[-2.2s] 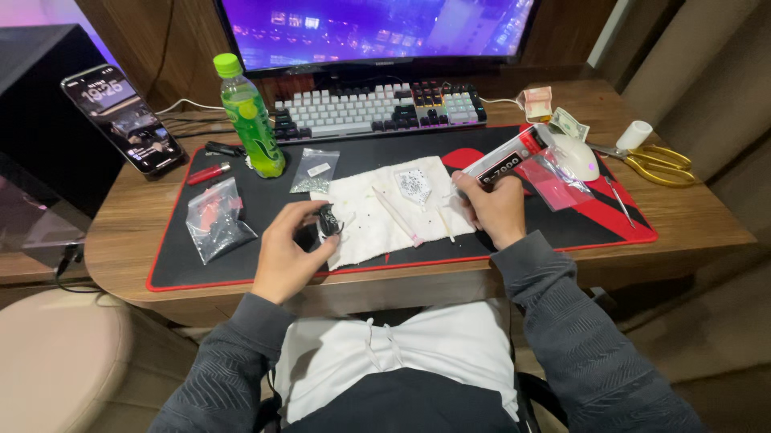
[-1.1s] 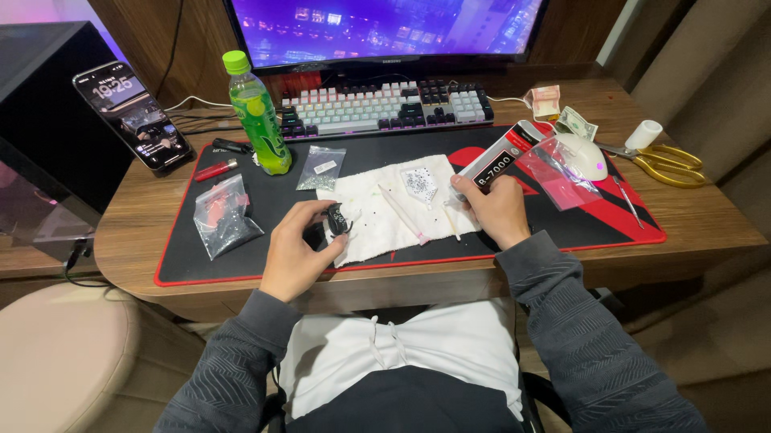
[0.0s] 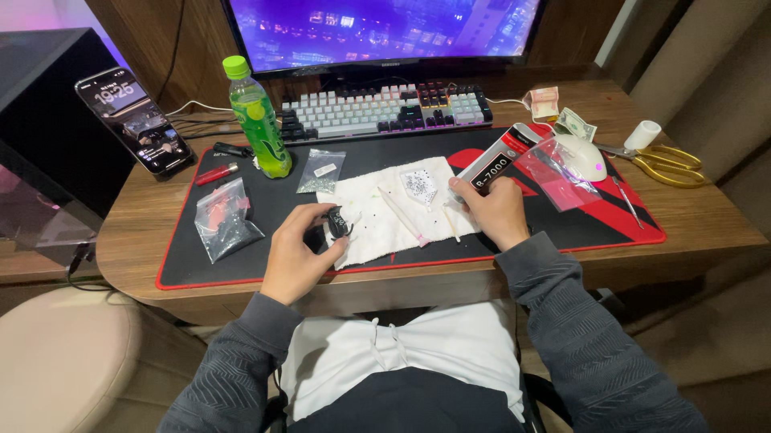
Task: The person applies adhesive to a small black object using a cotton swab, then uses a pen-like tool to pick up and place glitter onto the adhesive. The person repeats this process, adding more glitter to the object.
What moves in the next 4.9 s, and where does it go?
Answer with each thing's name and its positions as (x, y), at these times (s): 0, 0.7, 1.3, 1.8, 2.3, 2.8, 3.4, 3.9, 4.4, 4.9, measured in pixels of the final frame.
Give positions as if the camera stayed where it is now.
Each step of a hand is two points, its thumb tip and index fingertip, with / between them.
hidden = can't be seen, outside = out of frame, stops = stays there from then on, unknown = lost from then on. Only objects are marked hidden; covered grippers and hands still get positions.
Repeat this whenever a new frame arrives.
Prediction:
black rhinestone hair claw clip: (337, 223) (338, 222) (338, 222) (336, 222) (336, 222) (368, 241) (390, 307) stops
B-7000 glue tube: (495, 162) (550, 147) (493, 151) (470, 176) (445, 205) stops
cotton swab: (452, 224) (452, 224) (452, 224) (452, 224) (451, 219) (451, 234) (452, 276) stops
left hand: (344, 241)/(333, 209) (344, 241)/(333, 207) (343, 240)/(332, 208) (342, 240)/(332, 208) (342, 240)/(331, 208) (380, 265)/(366, 214) (411, 336)/(378, 261) stops
right hand: (452, 181)/(465, 204) (510, 132)/(524, 105) (493, 174)/(497, 128) (463, 191)/(468, 188) (456, 211)/(459, 214) (423, 228)/(429, 220) (430, 282)/(445, 276) stops

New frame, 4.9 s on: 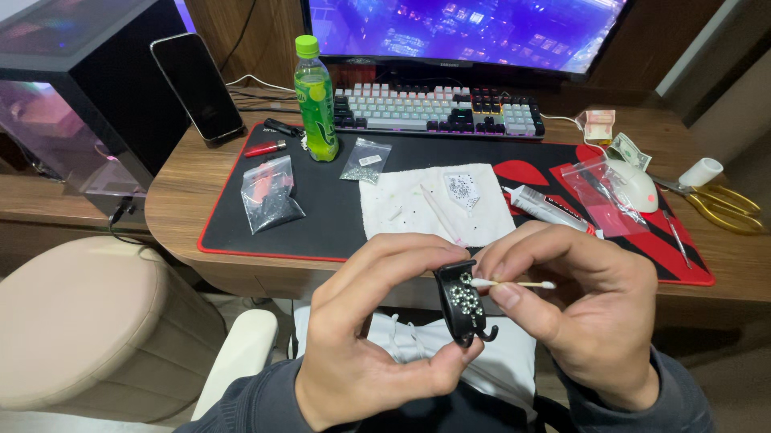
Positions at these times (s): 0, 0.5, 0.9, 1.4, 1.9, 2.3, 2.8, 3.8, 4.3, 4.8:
cotton swab: (513, 284) (528, 278) (529, 277) (523, 279) (523, 287) (527, 287) (514, 293) (501, 297) stops
right hand: (492, 286)/(504, 283) (505, 278)/(517, 280) (510, 276)/(520, 276) (502, 273)/(510, 277) (497, 282)/(507, 287) (504, 279)/(514, 284) (501, 285)/(512, 284) (497, 292)/(510, 289) stops

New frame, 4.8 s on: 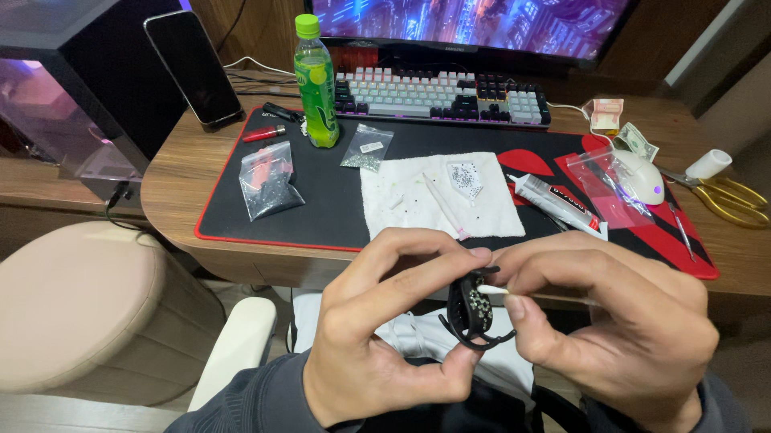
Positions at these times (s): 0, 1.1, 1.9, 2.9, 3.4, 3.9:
black rhinestone hair claw clip: (471, 308) (460, 334) (458, 340) (454, 334) stops
cotton swab: (510, 291) (564, 305) (541, 309) (535, 304) (537, 300) (538, 294)
left hand: (472, 336)/(479, 252) (410, 325)/(496, 315) (408, 326)/(492, 330) (404, 322)/(486, 321) (405, 320)/(487, 315) (400, 319)/(484, 312)
right hand: (507, 289)/(519, 286) (531, 317)/(515, 314) (519, 318)/(494, 323) (516, 303)/(488, 311) (523, 293)/(494, 310) (524, 304)/(496, 295)

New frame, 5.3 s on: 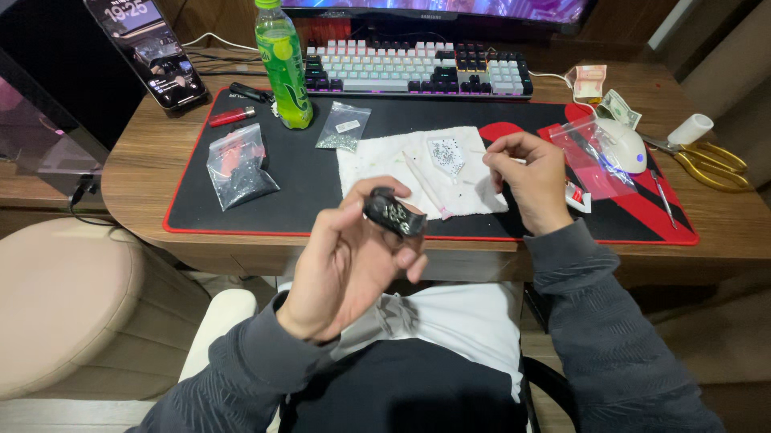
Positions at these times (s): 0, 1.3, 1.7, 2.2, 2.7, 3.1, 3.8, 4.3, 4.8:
black rhinestone hair claw clip: (393, 214) (413, 225) (415, 228) (415, 229) (416, 231) (416, 232) (416, 233) (419, 235) (415, 286)
cotton swab: hidden (499, 143) (498, 142) (498, 142) (497, 142) (497, 143) (496, 144) (492, 180) (479, 296)
left hand: (361, 205)/(402, 197) (394, 206)/(427, 216) (398, 207)/(429, 217) (400, 207)/(430, 219) (400, 210)/(430, 221) (401, 210)/(431, 222) (402, 210)/(431, 225) (395, 223)/(444, 227) (377, 278)/(441, 255)
right hand: (486, 158)/(489, 156) (506, 135)/(500, 136) (507, 135)/(503, 136) (509, 135)/(504, 137) (509, 134)/(505, 135) (508, 135)/(504, 135) (507, 134)/(503, 135) (483, 157)/(474, 173) (489, 287)/(486, 266)

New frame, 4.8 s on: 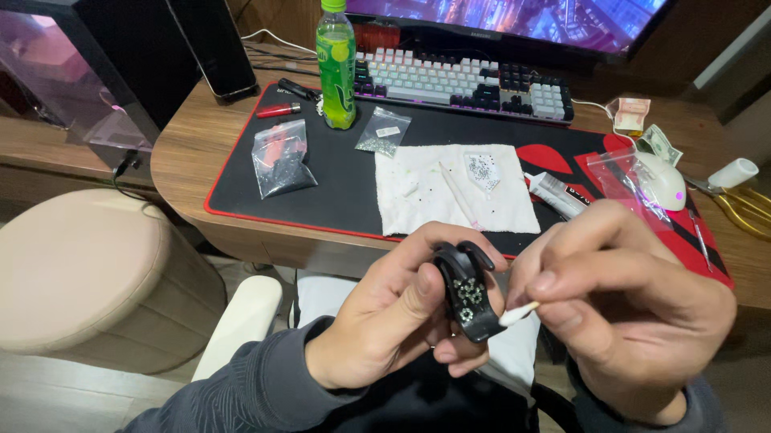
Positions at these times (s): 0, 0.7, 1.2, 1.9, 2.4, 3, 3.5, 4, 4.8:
black rhinestone hair claw clip: (467, 290) (472, 288) (477, 292) (481, 301) (482, 299) (483, 297) (482, 296) (481, 298) (476, 287)
cotton swab: (532, 308) (524, 281) (536, 300) (535, 305) (531, 306) (523, 303) (518, 305) (531, 307) (524, 293)
left hand: (434, 278)/(493, 264) (444, 274)/(489, 269) (442, 290)/(483, 256) (455, 302)/(488, 263) (460, 309)/(490, 263) (465, 313)/(485, 260) (461, 313)/(485, 265) (461, 312)/(486, 263) (454, 299)/(487, 260)
right hand: (545, 300)/(542, 279) (539, 271)/(539, 260) (547, 287)/(547, 275) (548, 294)/(548, 282) (540, 294)/(544, 283) (533, 293)/(538, 281) (531, 293)/(535, 282) (548, 293)/(548, 286) (538, 282)/(542, 271)

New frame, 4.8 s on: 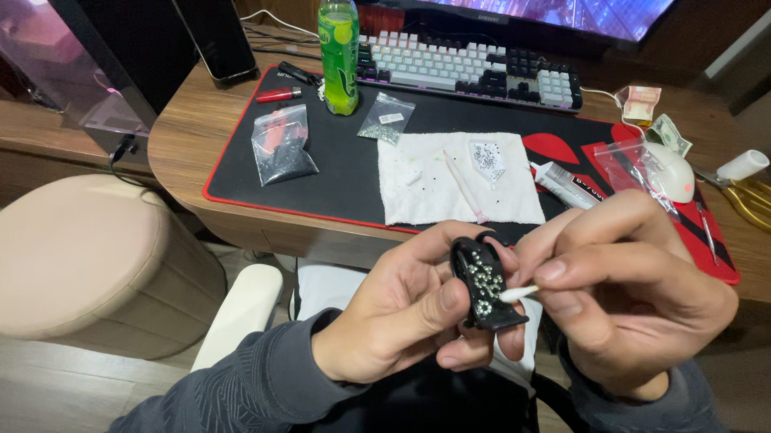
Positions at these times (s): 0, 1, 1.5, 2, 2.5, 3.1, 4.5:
black rhinestone hair claw clip: (484, 281) (484, 279) (485, 281) (466, 261) (419, 265) (429, 257) (450, 321)
cotton swab: (534, 289) (520, 291) (538, 281) (574, 156) hidden hidden hidden
white and pink picker pen: (464, 185) (464, 185) (464, 185) (464, 185) (464, 185) (463, 180) (557, 138)
left hand: (461, 294)/(495, 254) (462, 289)/(505, 270) (463, 292)/(511, 271) (453, 277)/(485, 255) (426, 275)/(445, 252) (422, 271)/(439, 235) (464, 354)/(458, 284)
right hand: (549, 277)/(553, 266) (531, 281)/(539, 266) (556, 276)/(550, 258) (588, 139)/(592, 166) (521, 152)/(527, 148) (455, 189)/(460, 162) (511, 141)/(515, 140)

